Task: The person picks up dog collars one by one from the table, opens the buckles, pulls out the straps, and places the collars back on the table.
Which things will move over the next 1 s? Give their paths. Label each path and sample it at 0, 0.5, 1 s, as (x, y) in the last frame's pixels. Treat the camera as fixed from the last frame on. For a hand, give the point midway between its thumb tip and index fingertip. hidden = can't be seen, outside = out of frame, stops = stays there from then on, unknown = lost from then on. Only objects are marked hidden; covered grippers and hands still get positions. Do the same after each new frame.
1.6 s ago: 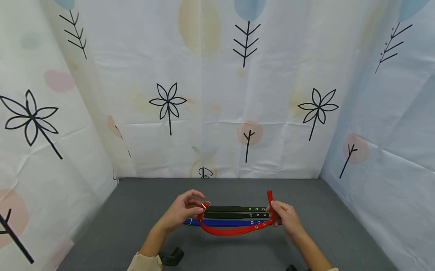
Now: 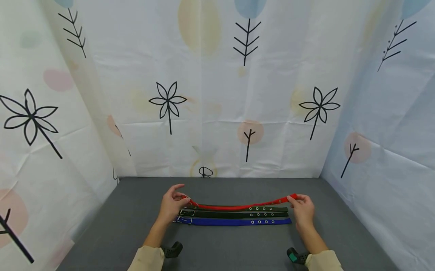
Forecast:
right hand: (292, 198) (287, 200) (284, 202)

